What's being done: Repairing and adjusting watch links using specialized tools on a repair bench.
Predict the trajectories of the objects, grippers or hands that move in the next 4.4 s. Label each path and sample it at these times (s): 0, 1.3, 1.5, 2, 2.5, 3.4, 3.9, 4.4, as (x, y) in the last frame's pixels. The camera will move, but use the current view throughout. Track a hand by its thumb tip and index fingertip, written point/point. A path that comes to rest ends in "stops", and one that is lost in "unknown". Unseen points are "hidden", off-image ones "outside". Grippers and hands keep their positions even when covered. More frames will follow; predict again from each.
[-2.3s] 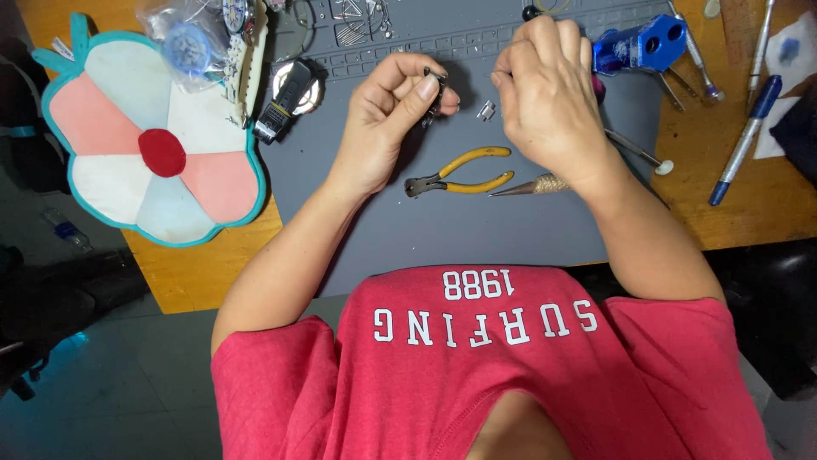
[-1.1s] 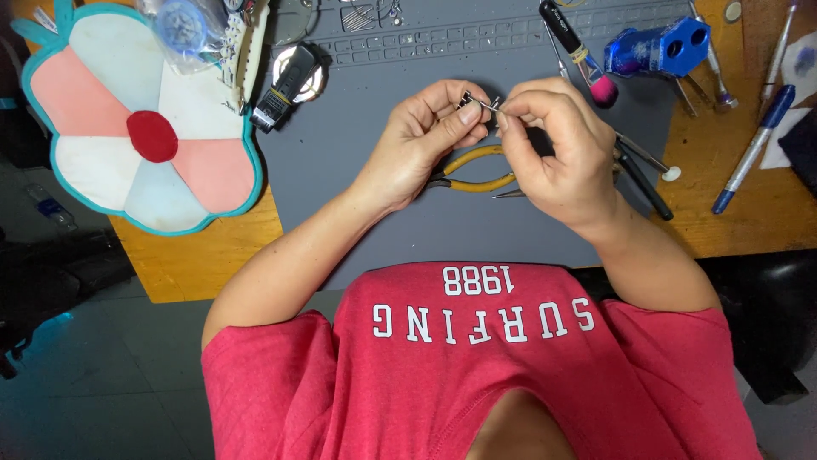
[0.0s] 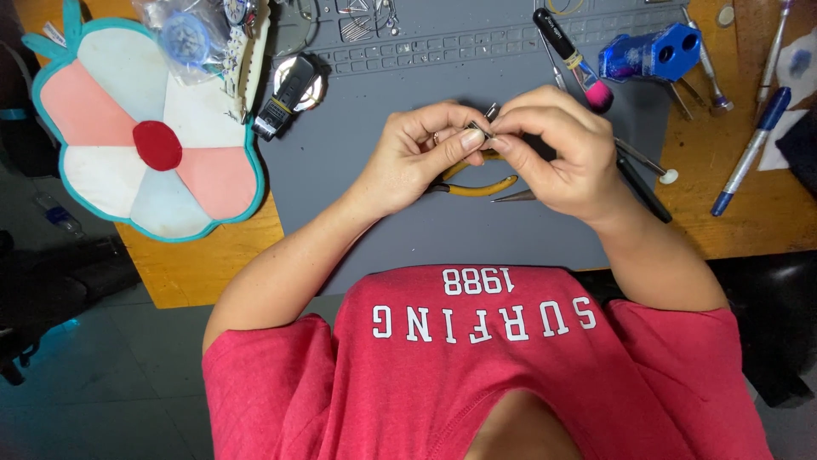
dark metal watch band: (474, 130) (475, 129) (476, 129) (475, 127) (472, 143) (454, 127) (480, 168) (476, 170)
twine-wrapped pointed metal tool: (521, 195) (521, 195) (521, 195) (521, 195) (521, 195) (654, 170) (618, 199) (685, 153)
left hand: (477, 139)/(489, 132) (478, 134)/(490, 122) (476, 133)/(488, 122) (475, 130)/(487, 119) (478, 139)/(491, 131) (454, 112)/(473, 105) (478, 145)/(490, 141) (481, 146)/(493, 135)
right hand: (493, 134)/(495, 125) (499, 125)/(498, 127) (500, 125)/(497, 128) (497, 124)/(500, 126) (493, 134)/(494, 133) (624, 193)/(640, 153) (601, 196)/(635, 174) (646, 165)/(659, 127)

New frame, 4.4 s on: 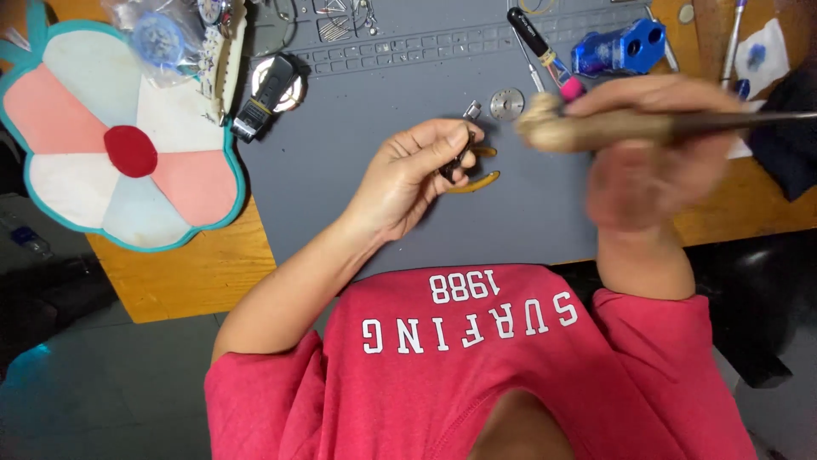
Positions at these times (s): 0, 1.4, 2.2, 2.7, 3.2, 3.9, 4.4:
dark metal watch band: (456, 160) hidden hidden hidden (432, 27) (452, 30) (420, 21)
twine-wrapped pointed metal tool: (651, 126) (579, 61) (527, 63) (531, 66) (527, 150) (534, 162) (534, 162)
left hand: (460, 136)/(471, 125) (491, 79)/(494, 75) (470, 73)/(476, 75) (475, 72)/(478, 70) (449, 30)/(449, 29) (450, 35)/(457, 29) (420, 6)/outside
right hand: (617, 141)/(626, 105) (552, 72)/(567, 60) (514, 71)/(525, 54) (520, 73)/(531, 54) (517, 162)/(547, 143) (544, 80)/(544, 84) (492, 96)/(487, 100)

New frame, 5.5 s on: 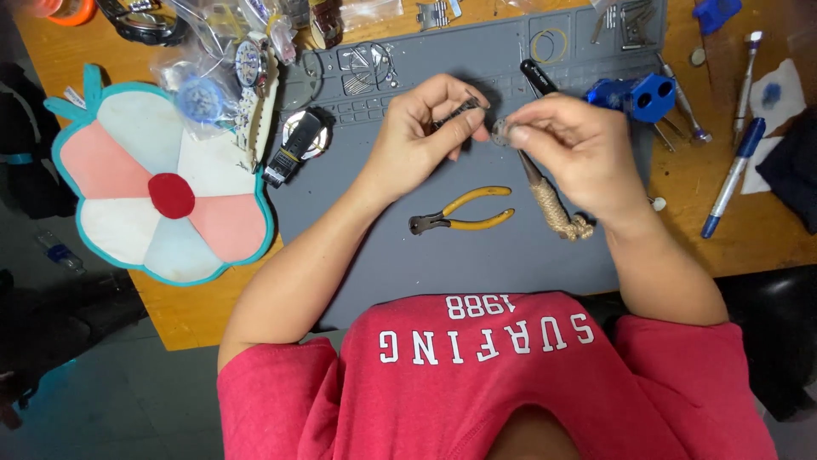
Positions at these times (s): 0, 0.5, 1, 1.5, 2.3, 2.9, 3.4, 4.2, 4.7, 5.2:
dark metal watch band: (456, 112) (423, 81) (447, 94) (483, 148) stops
yellow-handled cutting pliers: (461, 213) (461, 213) (461, 213) (461, 213) (461, 213) (461, 213) (462, 218) (557, 160) (550, 150) (545, 169)
small watch link with pin: hidden hidden hidden (530, 132) (522, 139) (506, 115) (500, 118) (504, 121) (509, 119) (510, 130)
left hand: (479, 112)/(477, 113) (434, 80)/(439, 73) (465, 96)/(479, 92) (520, 157)/(524, 147) (529, 153)/(527, 127) (496, 121)/(501, 107) (484, 123)/(502, 102) (495, 122)/(496, 114) (500, 124)/(504, 112) (501, 131)/(506, 125)

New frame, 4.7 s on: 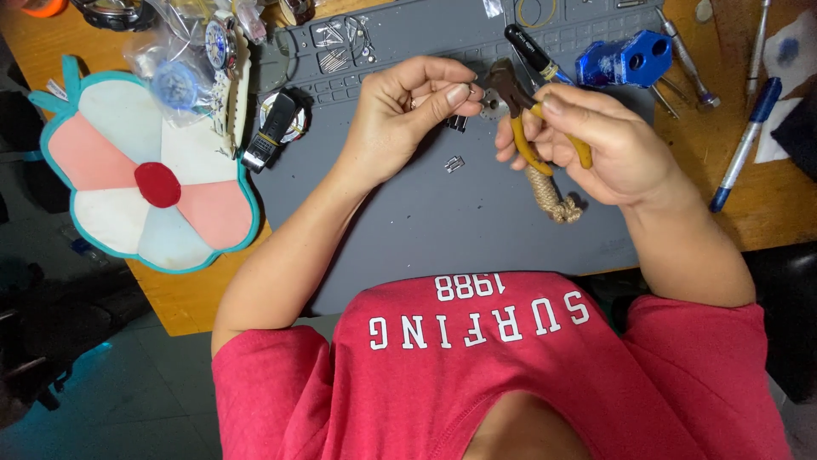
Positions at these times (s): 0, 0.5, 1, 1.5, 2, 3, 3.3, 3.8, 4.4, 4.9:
yellow-handled cutting pliers: (530, 120) (526, 141) (521, 148) (519, 154) (526, 139) (522, 133) (514, 144) (518, 131) (520, 131) (546, 160)
small watch link with pin: (474, 87) (475, 99) (477, 110) (472, 113) (479, 116) (468, 114) (466, 118) (465, 114) (464, 114) (471, 113)
left hand: (464, 93)/(469, 79) (465, 101)/(472, 95) (468, 107)/(478, 101) (470, 120)/(481, 107) (466, 112)/(471, 113) (458, 106)/(457, 111) (456, 111)/(457, 113) (452, 104)/(454, 109) (454, 108)/(451, 113) (446, 111)/(473, 67)
right hand: (545, 107)/(533, 139) (524, 118)/(530, 167) (514, 127)/(491, 169) (513, 138)/(532, 178) (509, 141)/(542, 150) (504, 141)/(539, 150) (511, 148)/(531, 172) (504, 140)/(537, 156) (502, 144)/(538, 149) (542, 143)/(575, 186)

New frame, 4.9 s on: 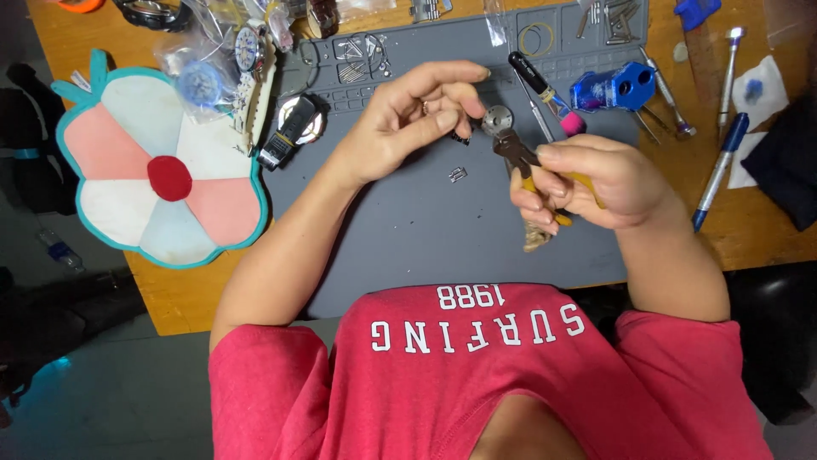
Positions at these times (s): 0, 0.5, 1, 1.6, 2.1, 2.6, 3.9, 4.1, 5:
yellow-handled cutting pliers: (539, 174) (531, 150) (528, 152) (523, 172) (541, 145) (527, 154) (527, 151) (530, 152) (560, 190)
small watch link with pin: (476, 124) (482, 124) (488, 127) (484, 136) (492, 126) (493, 128) hidden hidden (522, 163)
left hand: (456, 119)/(481, 82) (474, 125)/(475, 121) (482, 125)/(487, 122) (477, 126)/(483, 127) (481, 127)/(490, 90) (484, 128)/(494, 108) (487, 128)/(502, 127) (481, 127)/(494, 123) (497, 151)/(516, 146)
right hand: (537, 155)/(566, 193) (517, 157)/(542, 169) (518, 159)/(533, 178) (522, 157)/(530, 196) (532, 158)/(550, 174) (520, 161)/(532, 182) (523, 152)/(530, 179) (524, 158)/(537, 177) (554, 218)/(578, 224)

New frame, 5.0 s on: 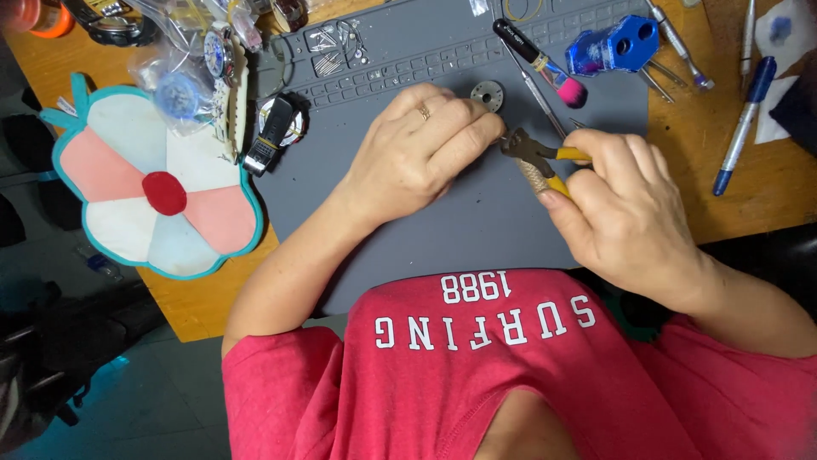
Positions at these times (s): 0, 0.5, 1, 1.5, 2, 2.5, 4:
yellow-handled cutting pliers: (551, 162) (596, 153) (582, 154) (572, 171) stops
twine-wrapped pointed metal tool: (532, 175) (532, 175) (537, 161) (522, 81) (449, 81) (449, 85) (463, 85)
small watch link with pin: (502, 138) (448, 75) (462, 96) hidden hidden hidden hidden
left hand: (472, 128)/(495, 119) (440, 87)/(449, 80) (449, 100)/(452, 97) (444, 116)/(446, 109) (443, 109)/(438, 114) (446, 106)/(443, 109) (446, 97)/(442, 105)
right hand: (547, 193)/(575, 197) (584, 167)/(601, 181) (538, 168)/(570, 170) (544, 93)/(554, 66) (483, 97)/(495, 69) (481, 100)/(492, 73) (487, 96)/(496, 74)

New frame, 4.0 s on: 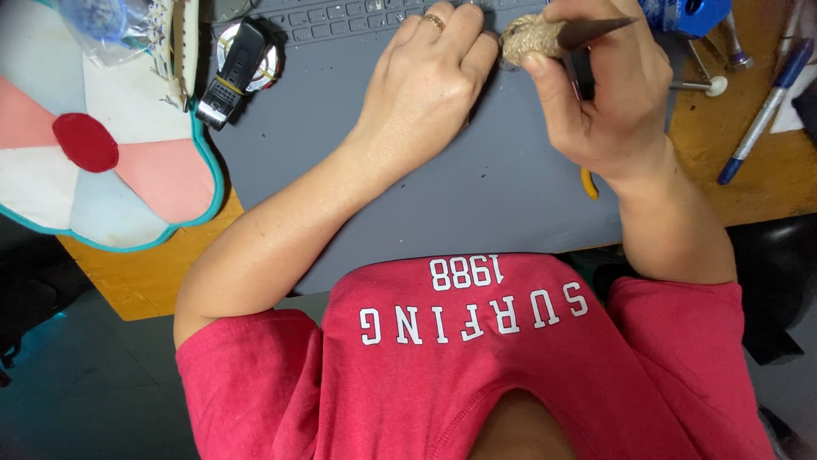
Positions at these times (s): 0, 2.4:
twine-wrapped pointed metal tool: (559, 36) (504, 174)
left hand: (480, 47)/(472, 58) outside
right hand: (539, 52)/(555, 23) (508, 185)/(498, 156)

